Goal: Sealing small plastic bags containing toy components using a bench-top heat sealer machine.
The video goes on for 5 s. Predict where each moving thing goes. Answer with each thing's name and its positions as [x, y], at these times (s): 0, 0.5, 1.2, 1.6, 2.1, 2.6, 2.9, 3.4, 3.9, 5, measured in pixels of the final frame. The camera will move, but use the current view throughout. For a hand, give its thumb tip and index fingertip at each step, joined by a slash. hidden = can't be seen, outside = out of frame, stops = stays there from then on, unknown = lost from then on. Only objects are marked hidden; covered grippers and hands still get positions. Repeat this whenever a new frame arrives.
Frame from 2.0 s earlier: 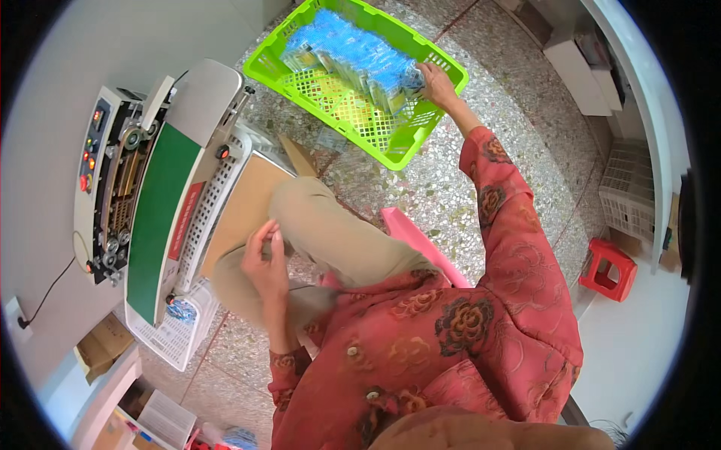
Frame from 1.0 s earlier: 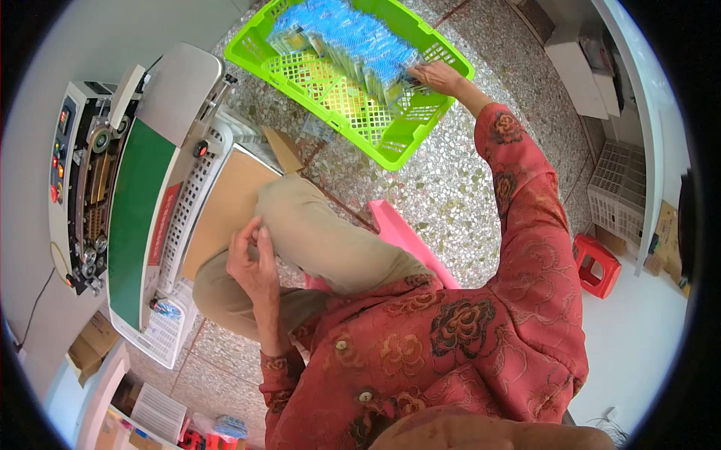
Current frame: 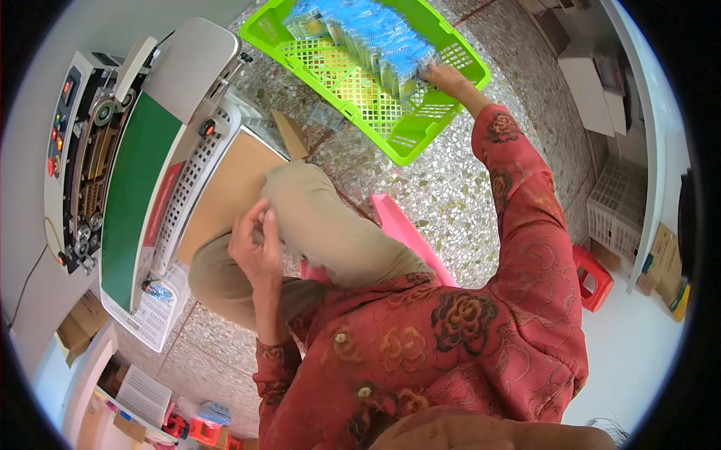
bunch of blue-edged plastic bags: [424, 71] [445, 67] [300, 108] [223, 114] [150, 153] [154, 159] [192, 161] [177, 161] [153, 179] [150, 181]
small blue-edged plastic bag: hidden hidden hidden hidden hidden hidden hidden hidden [101, 163] [113, 141]
small blue-edged plastic bag: hidden hidden hidden hidden hidden [425, 67] [322, 40] [101, 161] [102, 177] [106, 170]
left hand: [267, 214]/[263, 203] [272, 206]/[269, 194] [307, 156]/[291, 97] [242, 134]/[221, 102] [165, 170]/[141, 147] [168, 174]/[147, 149] [207, 186]/[181, 143] [195, 182]/[168, 142] [172, 190]/[152, 170] [166, 186]/[147, 170]
right hand: [432, 79]/[421, 74] [457, 60]/[442, 48] [299, 97]/[267, 91] [225, 114]/[195, 102] [447, 92]/[453, 80] [439, 68]/[441, 57] [349, 32]/[343, 28] [144, 129]/[144, 118] [156, 143]/[146, 140] [153, 133]/[146, 120]

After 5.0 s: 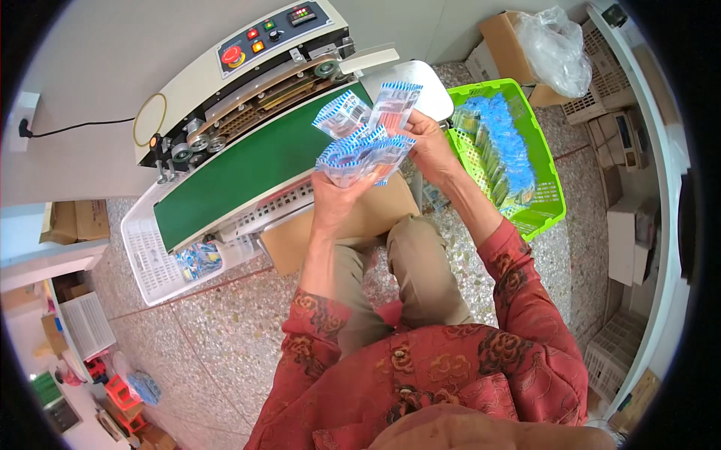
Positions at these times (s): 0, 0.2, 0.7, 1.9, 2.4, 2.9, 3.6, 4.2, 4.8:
bunch of blue-edged plastic bags: [360, 157] [353, 157] [370, 162] [368, 156] [371, 153] [372, 152] [336, 140] [325, 132] [313, 134]
small blue-edged plastic bag: [394, 107] [411, 89] [376, 76] [299, 109] [299, 109] [299, 109] [299, 109] hidden hidden
small blue-edged plastic bag: [342, 116] [336, 120] [355, 121] [353, 114] [367, 84] [372, 78] [299, 105] stops
small blue-edged plastic bag: hidden hidden hidden hidden hidden hidden [361, 141] [365, 125] [383, 85]
left hand: [376, 172]/[363, 147] [366, 174]/[353, 150] [381, 184]/[367, 153] [378, 174]/[366, 148] [380, 169]/[368, 148] [380, 172]/[370, 150] [357, 157]/[344, 137] [350, 148]/[335, 129] [331, 146]/[314, 131]
right hand: [389, 126]/[383, 112] [404, 104]/[401, 96] [376, 81]/[374, 81] [355, 84]/[353, 76] [377, 100]/[366, 100] [372, 88]/[368, 86] [356, 88]/[352, 85] [379, 116]/[376, 113] [384, 84]/[381, 84]

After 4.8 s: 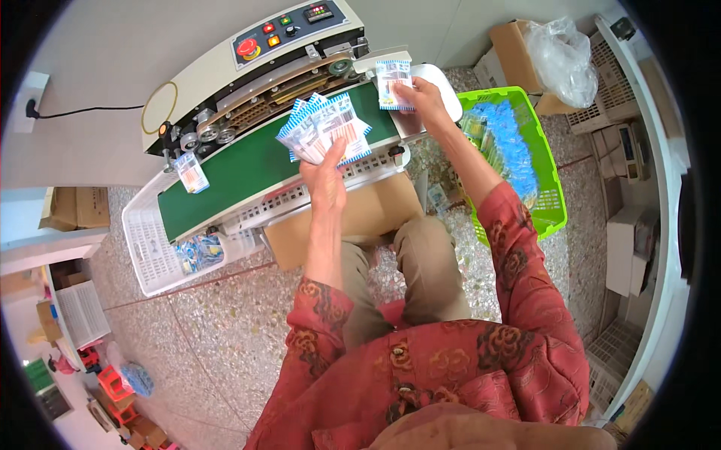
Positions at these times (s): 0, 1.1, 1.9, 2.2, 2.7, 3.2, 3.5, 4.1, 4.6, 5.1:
small blue-edged plastic bag: [394, 85] [277, 121] [277, 121] [277, 121] hidden hidden hidden hidden hidden hidden
small blue-edged plastic bag: hidden [358, 121] [390, 83] [368, 83] [310, 96] [310, 96] [310, 96] [310, 96] [310, 96] hidden
small blue-edged plastic bag: hidden hidden hidden hidden hidden [368, 109] [367, 112] [379, 78] [341, 89] [274, 123]
left hand: [342, 142]/[325, 127] [351, 140]/[337, 127] [344, 140]/[332, 129] [345, 141]/[331, 130] [347, 141]/[335, 129] [355, 140]/[346, 128] [347, 139]/[336, 127] [347, 140]/[336, 127] [347, 140]/[338, 128] [361, 143]/[353, 128]
right hand: [396, 84]/[392, 85] [372, 101]/[369, 101] [384, 85]/[383, 86] [362, 86]/[364, 87] [351, 83]/[349, 84] [383, 104]/[377, 99] [376, 117]/[372, 109] [379, 81]/[382, 74] [344, 92]/[348, 87] [364, 117]/[359, 113]

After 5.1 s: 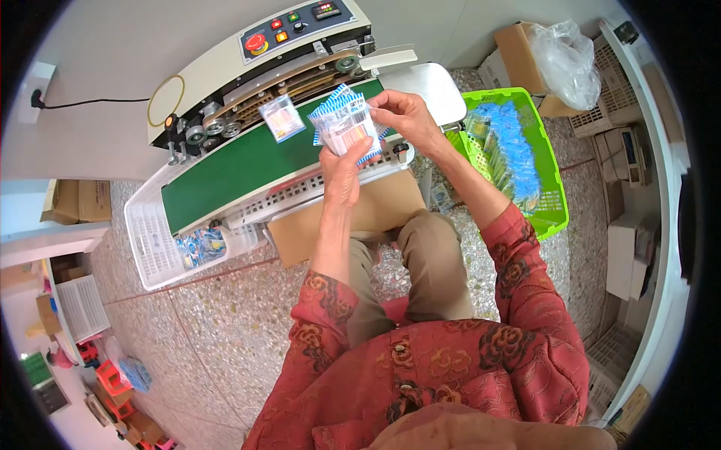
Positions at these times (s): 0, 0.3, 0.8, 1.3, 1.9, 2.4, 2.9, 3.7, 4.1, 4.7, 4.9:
small blue-edged plastic bag: [354, 126] [381, 91] [373, 77] [314, 95] [314, 95] [314, 95] [314, 95] hidden hidden hidden hidden
small blue-edged plastic bag: hidden hidden hidden hidden [369, 102] [378, 104] [390, 90] [371, 79] [334, 90] [257, 128] [257, 128]
left hand: [367, 139]/[359, 124] [356, 136]/[348, 123] [353, 136]/[346, 124] [357, 138]/[351, 125] [360, 136]/[350, 123] [366, 143]/[359, 128] [353, 139]/[345, 123] [359, 140]/[352, 122] [362, 139]/[355, 122] [361, 134]/[351, 121] [356, 133]/[344, 121]
right hand: [371, 114]/[366, 110] [393, 90]/[387, 93] [374, 80]/[376, 77] [359, 86]/[359, 78] [385, 108]/[382, 106] [381, 128]/[374, 119] [388, 100]/[384, 99] [374, 82]/[372, 88] [357, 82]/[359, 82] [379, 108]/[377, 108] [369, 126]/[364, 122]

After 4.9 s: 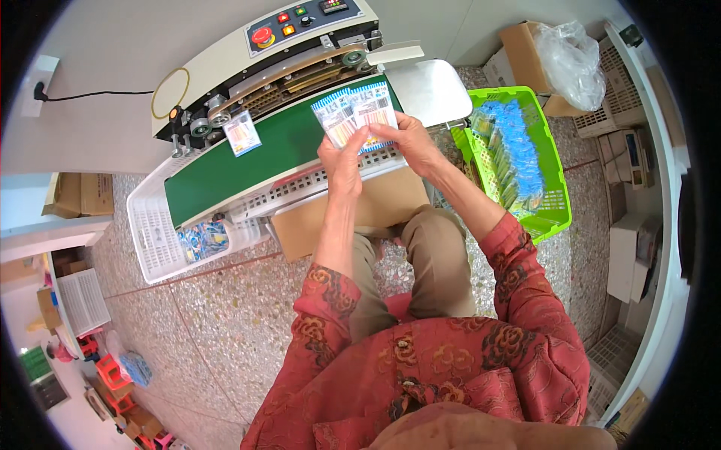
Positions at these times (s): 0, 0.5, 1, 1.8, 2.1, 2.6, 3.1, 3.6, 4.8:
small blue-edged plastic bag: [374, 111] [391, 73] [333, 87] [238, 137] [238, 137] [238, 137] hidden hidden hidden
small blue-edged plastic bag: hidden hidden hidden [371, 147] [379, 113] [386, 71] [343, 85] [278, 113] [278, 113]
small blue-edged plastic bag: hidden hidden hidden [331, 123] [325, 132] [328, 130] [330, 130] [345, 129] [356, 77]
left hand: [362, 128]/[350, 116] [353, 126]/[351, 118] [344, 124]/[346, 120] [348, 124]/[345, 119] [328, 125]/[327, 122] [332, 124]/[333, 122] [328, 124]/[334, 121] [348, 123]/[354, 121] [354, 125]/[355, 120]
right hand: [375, 121]/[370, 117] [387, 75]/[389, 79] [351, 87]/[358, 80] [378, 137]/[376, 132] [397, 121]/[394, 121] [396, 77]/[396, 78] [355, 84]/[354, 82] [364, 133]/[362, 135] [373, 82]/[370, 84]

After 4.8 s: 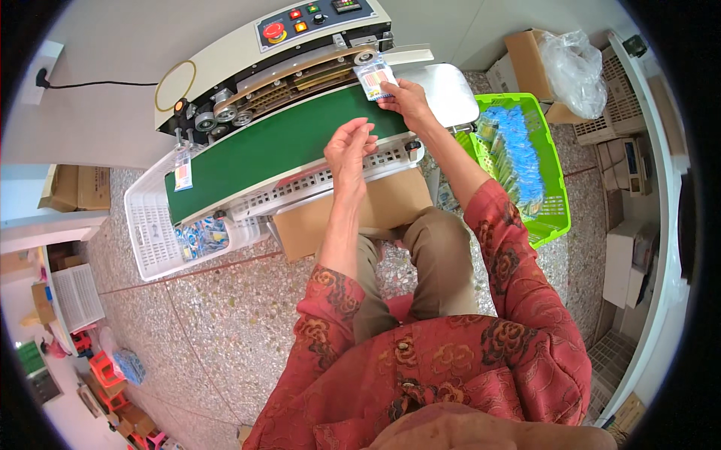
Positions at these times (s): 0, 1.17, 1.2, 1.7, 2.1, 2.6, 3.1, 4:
small blue-edged plastic bag: [375, 78] [347, 151] [347, 151] [347, 151] hidden hidden hidden hidden
bunch of blue-edged plastic bags: hidden hidden hidden hidden [516, 204] [512, 204] [505, 191] [447, 166]
left hand: [363, 126]/[365, 122] [361, 137]/[361, 132] [361, 138]/[361, 132] [368, 139]/[367, 135] [371, 140]/[370, 135] [374, 140]/[374, 136] [390, 142]/[388, 138] [455, 181]/[451, 152]
right hand: [382, 84]/[379, 86] [525, 214]/[530, 201] [524, 212]/[528, 198] [520, 201]/[520, 187] [520, 208]/[519, 195] [516, 212]/[507, 198] [516, 200]/[509, 183] [454, 171]/[436, 131]

